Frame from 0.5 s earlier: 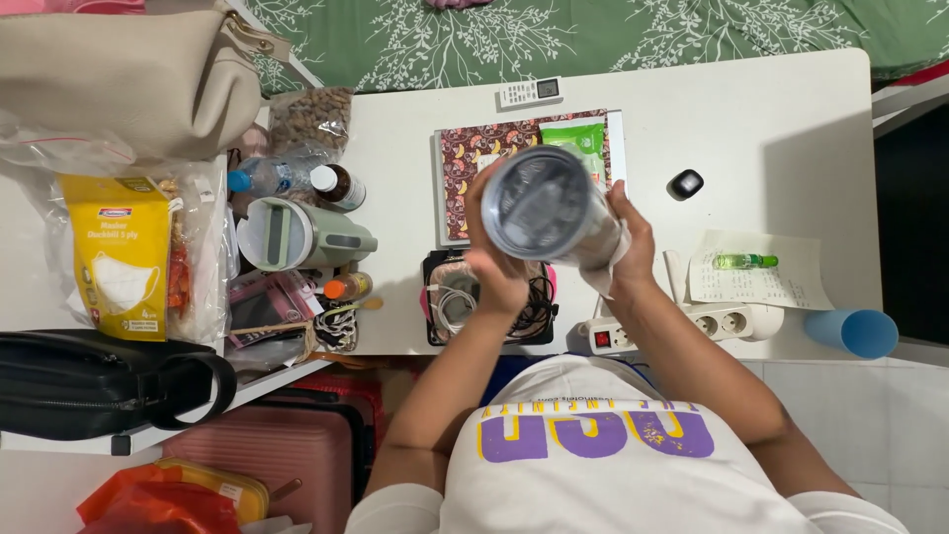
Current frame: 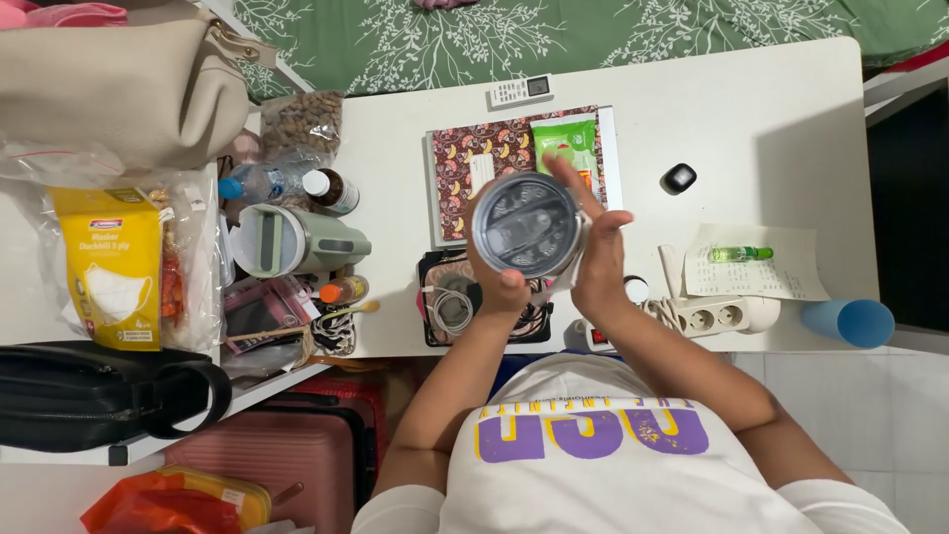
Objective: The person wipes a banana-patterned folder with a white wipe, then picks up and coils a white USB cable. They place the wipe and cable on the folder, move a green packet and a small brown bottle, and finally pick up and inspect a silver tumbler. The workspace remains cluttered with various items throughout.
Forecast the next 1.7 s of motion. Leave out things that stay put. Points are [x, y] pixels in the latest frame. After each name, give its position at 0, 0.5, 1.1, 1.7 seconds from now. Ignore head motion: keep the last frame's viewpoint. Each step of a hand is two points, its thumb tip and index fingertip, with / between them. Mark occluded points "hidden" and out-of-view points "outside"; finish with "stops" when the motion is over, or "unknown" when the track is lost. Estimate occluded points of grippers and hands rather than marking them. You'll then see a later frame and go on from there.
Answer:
silver tumbler with clear lid: [529, 230] [514, 238] [528, 205] [522, 225]
white wipe: [572, 273] [564, 285] [592, 257] [543, 210]
left hand: [512, 278]/[489, 182] [503, 273]/[500, 171] [537, 274]/[459, 170] [530, 265]/[492, 176]
right hand: [635, 222]/[556, 160] [591, 211]/[538, 189] [617, 185]/[580, 193] [570, 209]/[540, 118]

